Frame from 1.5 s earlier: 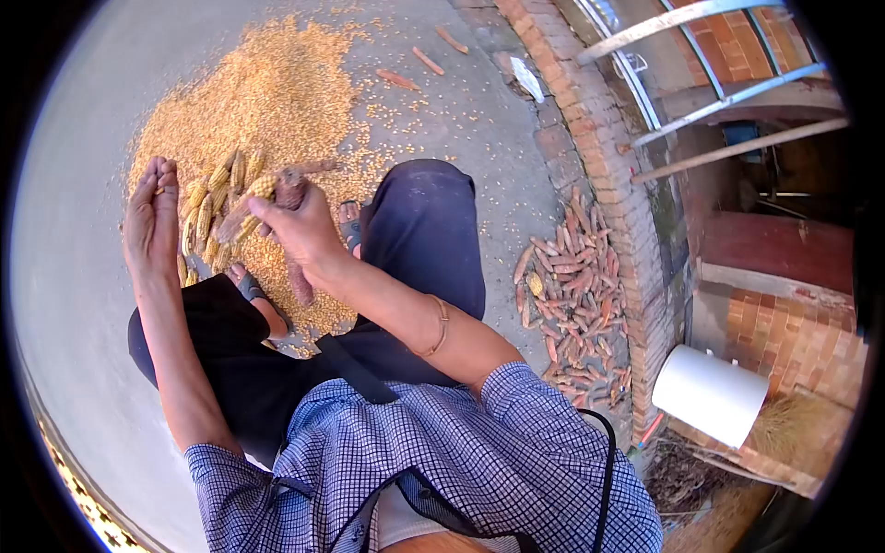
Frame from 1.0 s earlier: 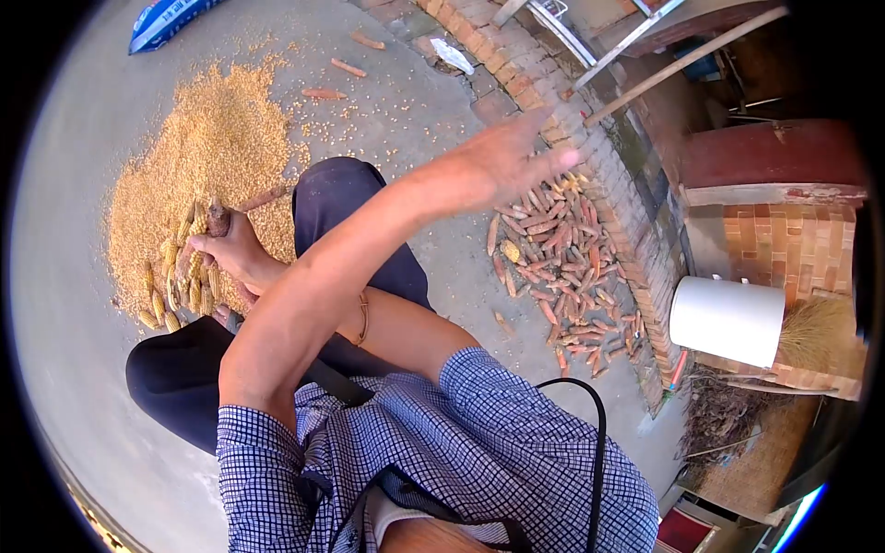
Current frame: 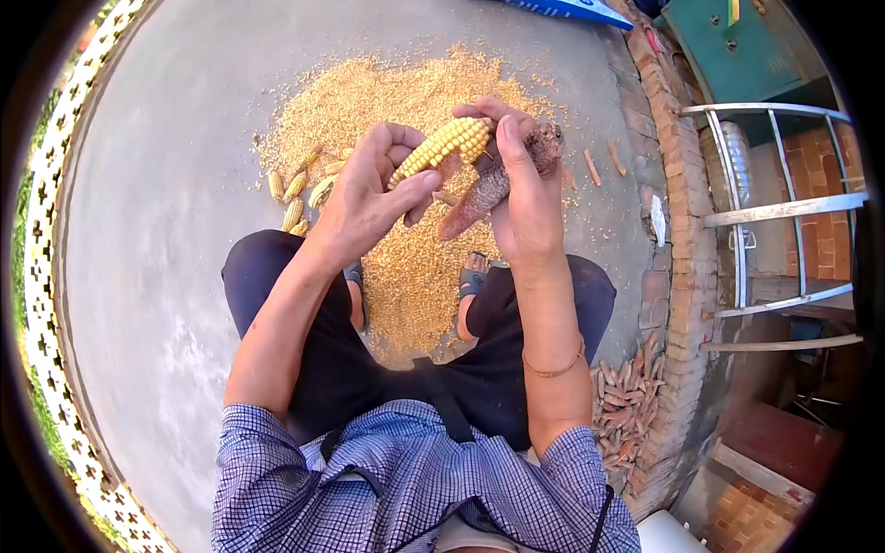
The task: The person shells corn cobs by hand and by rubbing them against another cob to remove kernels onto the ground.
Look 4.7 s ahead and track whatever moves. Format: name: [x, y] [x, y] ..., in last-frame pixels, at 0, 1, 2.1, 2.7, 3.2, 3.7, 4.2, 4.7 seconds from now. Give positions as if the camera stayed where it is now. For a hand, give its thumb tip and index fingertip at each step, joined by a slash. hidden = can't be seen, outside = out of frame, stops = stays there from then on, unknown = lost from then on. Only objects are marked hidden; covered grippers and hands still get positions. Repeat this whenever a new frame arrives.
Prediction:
partly shelled yellow corn cob: [438, 153] [440, 187] [442, 195] [447, 187] [441, 203] [451, 186] [453, 191] [463, 196]
bare reddish-brown corn cob: [498, 182] [479, 203] [488, 187] [500, 192] [478, 190] [487, 197] [480, 204] [493, 199]
left hand: [439, 174]/[424, 143] [458, 219]/[428, 173] [455, 224]/[458, 196] [459, 214]/[455, 210] [456, 223]/[453, 177] [462, 209]/[461, 208] [458, 216]/[454, 177] [455, 188]/[469, 204]
right hand: [507, 120]/[484, 105] [482, 130]/[460, 142] [447, 149]/[443, 165] [486, 136]/[467, 146] [439, 157]/[441, 168] [483, 138]/[462, 147] [475, 147]/[463, 155] [485, 144]/[477, 147]

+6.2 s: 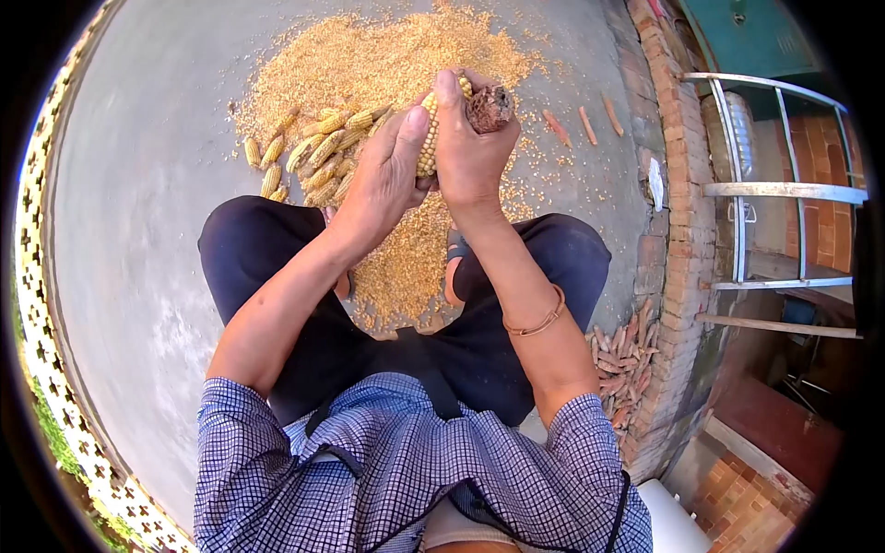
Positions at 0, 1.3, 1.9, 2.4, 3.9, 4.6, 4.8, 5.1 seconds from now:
partly shelled yellow corn cob: [430, 133] [432, 127] [433, 121] [435, 137] [407, 118] stops
bare reddish-brown corn cob: [481, 127] [466, 143] [465, 134] [488, 121] [489, 122] [471, 126] stops
left hand: [418, 108]/[437, 120] [444, 137]/[427, 134] [434, 141]/[414, 122] [407, 110]/[450, 163] [359, 98]/[421, 148] [369, 101]/[413, 132] [382, 106]/[412, 132] [368, 101]/[412, 131]
right hand: [440, 80]/[453, 78] [452, 74]/[445, 76] [463, 65]/[446, 81] [480, 59]/[469, 86] [459, 84]/[450, 70] [438, 84]/[433, 67] [429, 92]/[427, 66] [440, 101]/[427, 65]

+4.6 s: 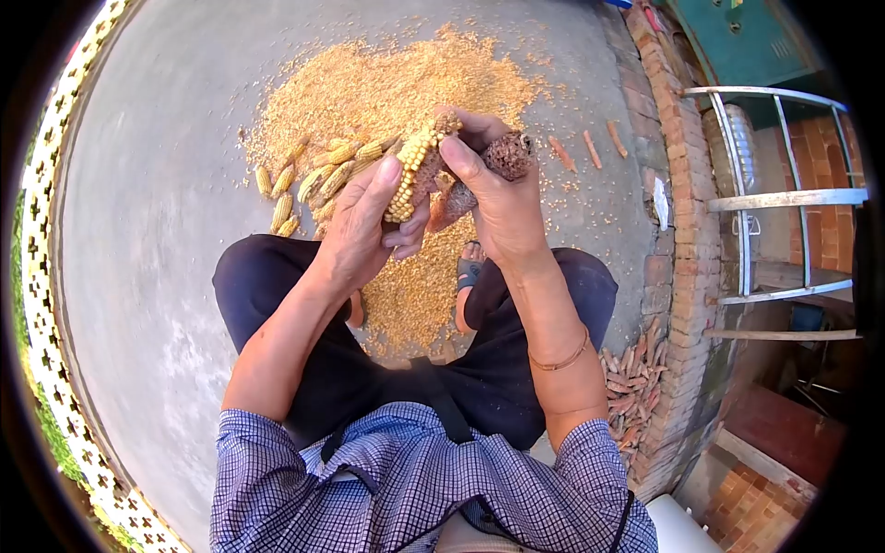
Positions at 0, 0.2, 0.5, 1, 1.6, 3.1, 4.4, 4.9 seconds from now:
partly shelled yellow corn cob: [418, 167] [419, 171] [417, 166] [415, 173] [443, 185] [440, 160] [429, 186] [434, 180]
left hand: [385, 153]/[427, 181] [398, 160]/[426, 181] [384, 155]/[426, 182] [391, 165]/[433, 186] [433, 187]/[431, 160] [417, 142]/[442, 141] [413, 154]/[433, 191] [414, 147]/[440, 169]
right hand: [451, 138]/[445, 116] [443, 148]/[439, 117] [453, 155]/[439, 116] [451, 156]/[436, 113] [446, 134]/[449, 127] [459, 120]/[453, 123] [439, 154]/[447, 149] [438, 159]/[451, 138]

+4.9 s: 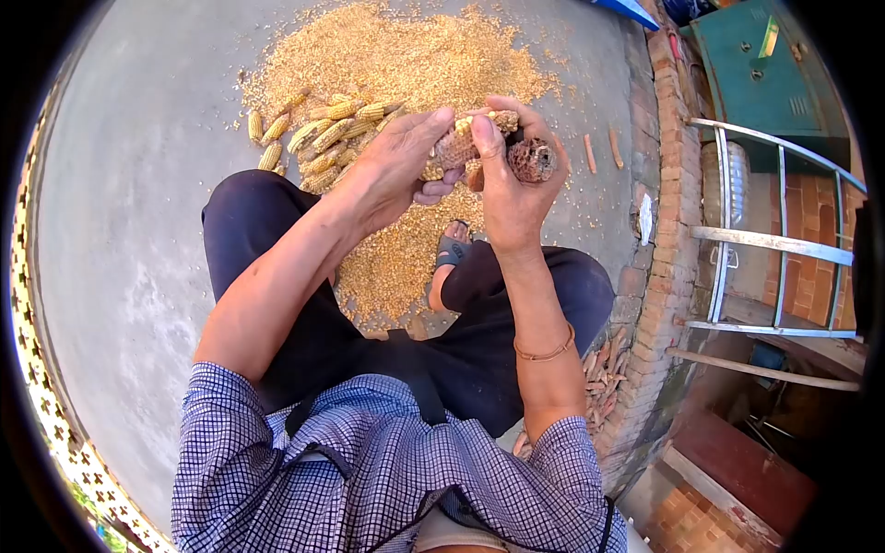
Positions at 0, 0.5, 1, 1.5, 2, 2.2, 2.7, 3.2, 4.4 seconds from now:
partly shelled yellow corn cob: [462, 142] [462, 134] [472, 141] [468, 139] [469, 145] [460, 154] [457, 113] [445, 115] [427, 137]
bare reddish-brown corn cob: [514, 165] [522, 169] [525, 173] [523, 172] [524, 173] [528, 174] [506, 177] [471, 184] [474, 190]
left hand: [449, 105]/[468, 134] [484, 161]/[467, 119] [471, 134]/[473, 152] [471, 126]/[467, 165] [468, 127]/[467, 164] [465, 130]/[464, 166] [453, 117]/[461, 102] [452, 92]/[467, 79] [424, 75]/[468, 93]
right hand: [475, 121]/[489, 105] [499, 127]/[497, 98] [480, 143]/[483, 124] [489, 132]/[484, 117] [482, 135]/[485, 115] [480, 143]/[486, 119] [462, 142]/[474, 128] [419, 160]/[431, 141] [409, 179]/[424, 155]

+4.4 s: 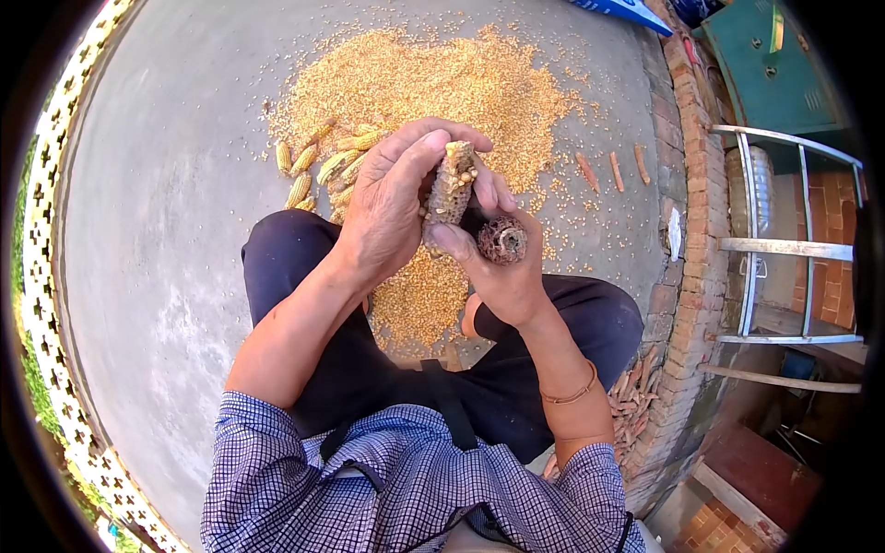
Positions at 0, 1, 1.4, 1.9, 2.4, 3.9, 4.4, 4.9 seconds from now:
partly shelled yellow corn cob: [449, 191] [465, 180] [477, 174] [475, 173] [461, 158] [457, 184] [468, 182] [467, 169]
left hand: [442, 130]/[487, 145] [478, 154]/[507, 130] [498, 177]/[516, 124] [496, 177]/[506, 121] [470, 174]/[468, 115] [451, 156]/[493, 146] [476, 187]/[502, 136] [468, 177]/[471, 112]
right hand: [435, 231]/[448, 205] [444, 220]/[460, 203] [444, 218]/[459, 207] [445, 218]/[461, 204] [445, 212]/[466, 183] [432, 224]/[456, 211] [438, 224]/[458, 185] [436, 222]/[445, 181]

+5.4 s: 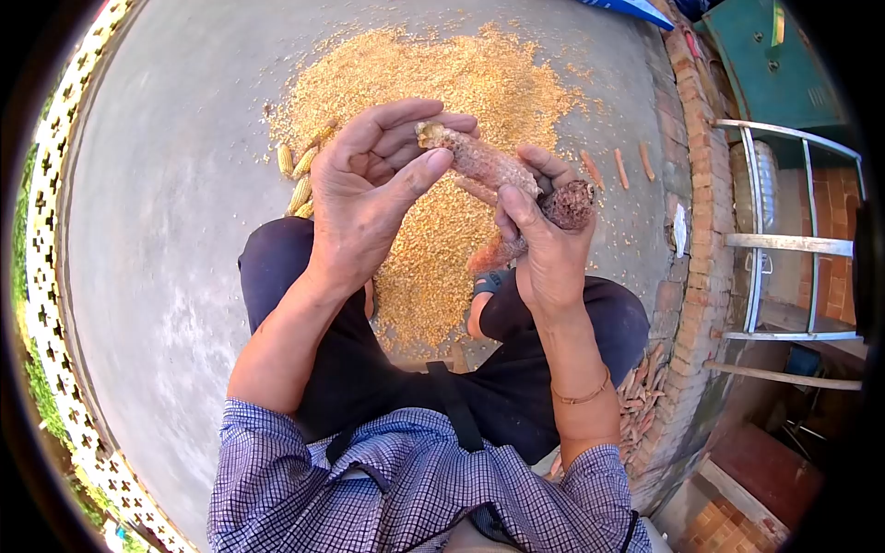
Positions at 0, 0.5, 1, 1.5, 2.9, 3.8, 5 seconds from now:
partly shelled yellow corn cob: [478, 162] [494, 196] [474, 195] [478, 191] hidden [499, 200] [477, 214]
bare reddish-brown corn cob: [539, 224] [573, 226] [554, 222] [548, 221] [544, 185] [544, 201] [563, 217]
left hand: [442, 157]/[439, 103] [492, 210]/[486, 196] [489, 218]/[456, 194] [487, 222]/[480, 187] [474, 230]/[494, 167] [505, 222]/[492, 153] [479, 178]/[491, 196]
right hand: [501, 191]/[520, 156] [504, 219]/[518, 160] [496, 203]/[512, 166] [522, 184]/[514, 164] [513, 149]/[507, 160] [522, 144]/[518, 160] [503, 201]/[510, 176]

